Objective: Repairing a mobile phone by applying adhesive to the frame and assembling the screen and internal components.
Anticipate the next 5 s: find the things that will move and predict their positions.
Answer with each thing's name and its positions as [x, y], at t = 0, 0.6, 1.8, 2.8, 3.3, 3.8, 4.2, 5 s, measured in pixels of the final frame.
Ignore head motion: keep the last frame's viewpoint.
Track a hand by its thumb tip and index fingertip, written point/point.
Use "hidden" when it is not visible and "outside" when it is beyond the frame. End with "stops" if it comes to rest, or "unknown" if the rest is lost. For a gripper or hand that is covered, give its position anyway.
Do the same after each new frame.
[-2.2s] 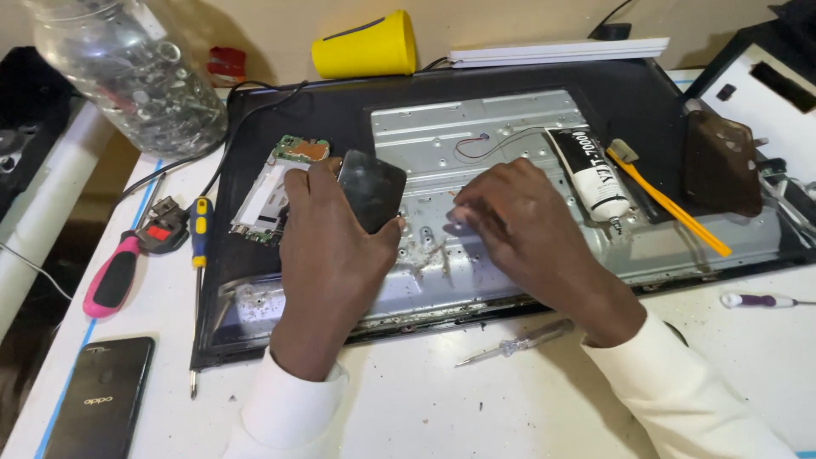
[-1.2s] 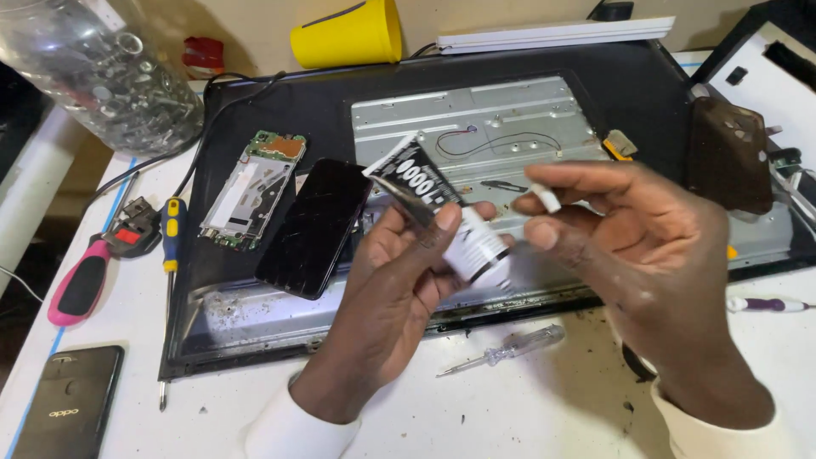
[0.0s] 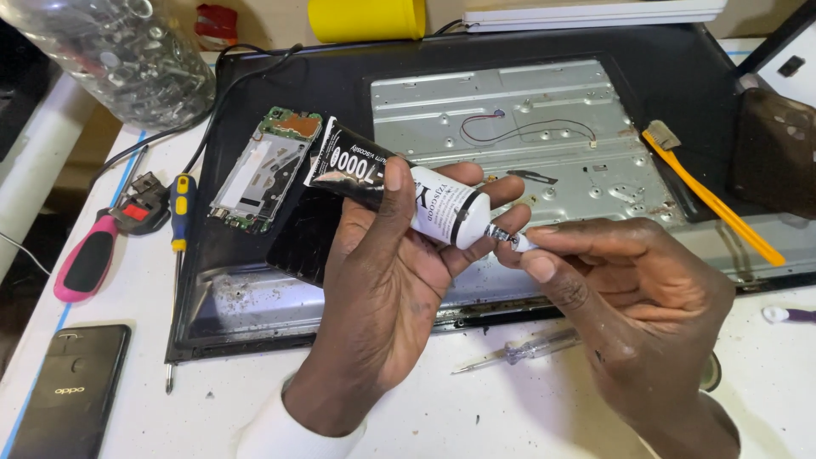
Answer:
purple Oppo phone: [306, 233] [306, 233] [306, 233] [306, 233] [338, 191] [329, 175] [501, 248] [530, 220]
black and white T-7000 glue tube: [402, 191] [387, 200] [402, 205] [621, 102] [587, 106] [600, 109] stops
small white glue cap: [523, 242] [500, 241] [508, 250] [574, 229] [604, 203] [635, 177] [661, 155] [661, 155]
left hand: [398, 170]/[446, 177] [439, 210]/[382, 140] [478, 218]/[411, 169] [541, 314]/[544, 188] [371, 216]/[315, 162] [367, 189]/[302, 149] [454, 208]/[510, 220] [550, 299]/[517, 243]
right hand: [528, 266]/[545, 237] [517, 250]/[521, 237] [525, 248]/[523, 304] [579, 195]/[609, 153] [588, 137]/[620, 103] [571, 179]/[616, 212] [571, 191]/[550, 173] [558, 206]/[559, 196]

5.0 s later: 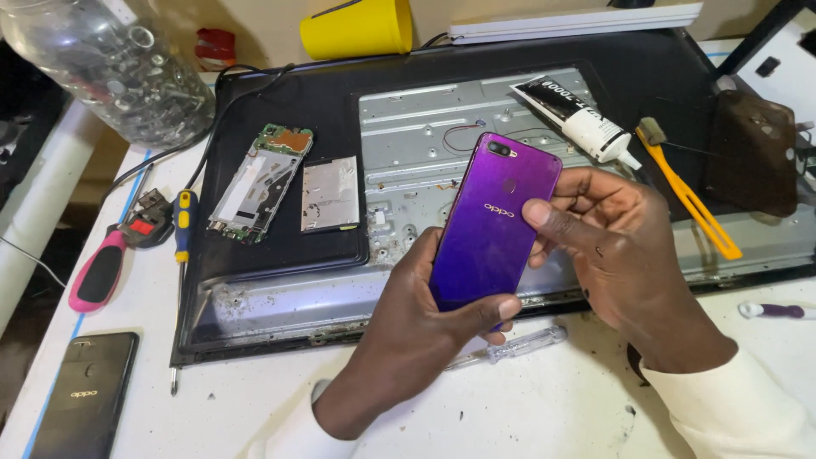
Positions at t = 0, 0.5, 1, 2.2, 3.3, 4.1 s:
purple Oppo phone: [495, 227] [487, 234] [518, 271] [73, 399] [49, 428] [49, 428]
silver phone battery: [330, 194] [330, 194] [330, 194] [330, 194] [335, 192] [309, 188]
left hand: [518, 300]/[494, 248] [526, 306]/[491, 245] [486, 257]/[499, 282] [105, 411]/[45, 396] [339, 220]/[317, 186] [296, 203]/[278, 177]
right hand: [529, 213]/[532, 203] [518, 212]/[522, 160] [523, 206]/[519, 187] [503, 249]/[494, 241] [516, 229]/[540, 240] [502, 244]/[525, 250]

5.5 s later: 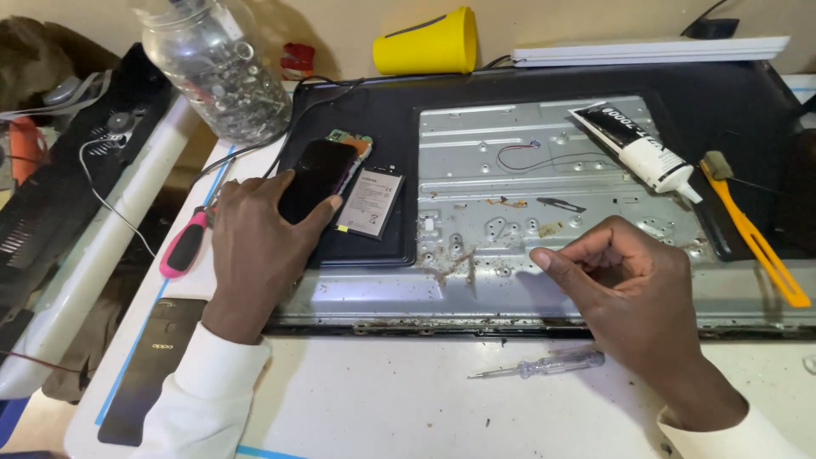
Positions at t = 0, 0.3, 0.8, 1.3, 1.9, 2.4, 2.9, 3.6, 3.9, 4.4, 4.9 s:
black Oppo phone: [150, 366] [165, 343] [139, 379] [436, 252] [591, 226] [559, 234] [567, 234] [559, 229] [553, 227] [552, 225] [547, 223]
left hand: [333, 201]/[291, 174] [199, 343]/[125, 314] [171, 376]/[126, 361] [431, 232]/[457, 215] [611, 255]/[595, 215] [605, 254]/[566, 196] [518, 195]/[606, 201] [505, 187]/[603, 194] [500, 188]/[596, 201] [495, 185]/[589, 193] [494, 181]/[587, 192]
right hand: [540, 257]/[562, 269] [541, 270]/[561, 275] [528, 282]/[548, 282] [572, 241]/[558, 260] [627, 218]/[615, 228] [604, 221]/[599, 233] [626, 216]/[610, 217] [620, 225]/[585, 228] [574, 277]/[573, 217] [559, 300]/[567, 208] [564, 297]/[567, 205]

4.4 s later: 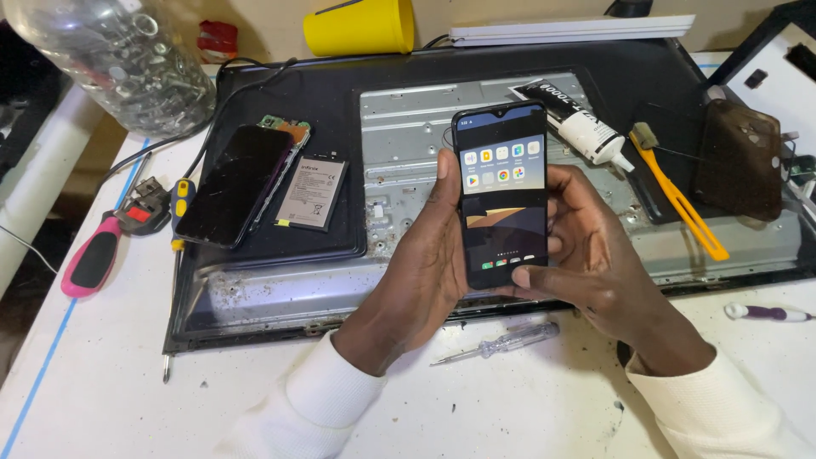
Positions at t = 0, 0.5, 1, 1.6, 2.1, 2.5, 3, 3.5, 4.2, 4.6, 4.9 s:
black Oppo phone: [502, 198] [498, 195] [491, 192] [510, 210] [520, 204] [526, 217] [491, 242] [520, 270] [514, 269] [514, 271] [451, 290]
left hand: [441, 160]/[535, 165] [440, 156]/[533, 164] [427, 150]/[537, 171] [504, 212]/[508, 178] [487, 195]/[501, 225] [497, 208]/[532, 192] [482, 203]/[514, 206] [518, 212]/[571, 243] [509, 209]/[577, 263] [507, 209]/[578, 266] [458, 273]/[480, 232]
right hand: [513, 277]/[515, 183] [519, 273]/[515, 180] [552, 257]/[509, 173] [559, 193]/[554, 197] [569, 200]/[566, 200] [578, 190]/[575, 185] [574, 196]/[554, 182] [575, 208]/[561, 170] [567, 198]/[558, 168] [565, 200]/[560, 169] [565, 213]/[559, 162]

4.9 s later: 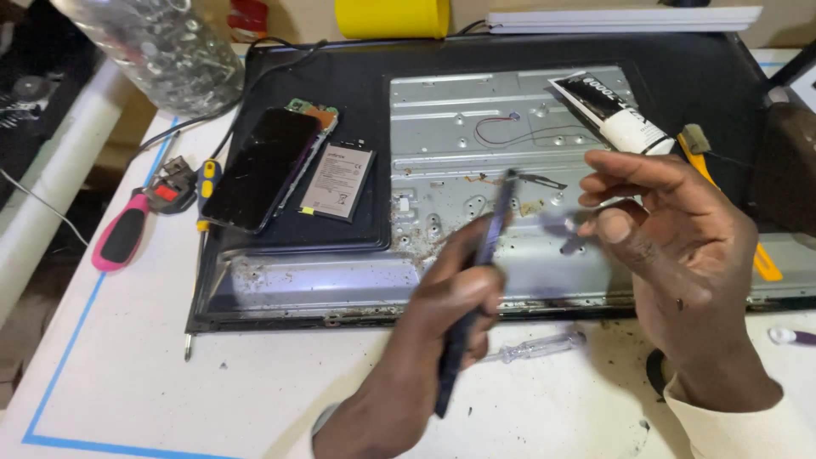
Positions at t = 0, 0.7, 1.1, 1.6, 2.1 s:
purple Oppo phone: [260, 170] [260, 170] [260, 170] [267, 167] [197, 210]
black Oppo phone: [474, 293] [98, 348] [111, 340] [88, 351] [88, 351]
left hand: [483, 277]/[506, 233] [145, 344]/[48, 329] [133, 340]/[66, 322] [292, 196]/[240, 152] [221, 239]/[157, 192]
right hand: [602, 220]/[598, 164] [583, 233]/[572, 188] [591, 228]/[581, 189] [586, 217]/[576, 198] [572, 222]/[563, 205]

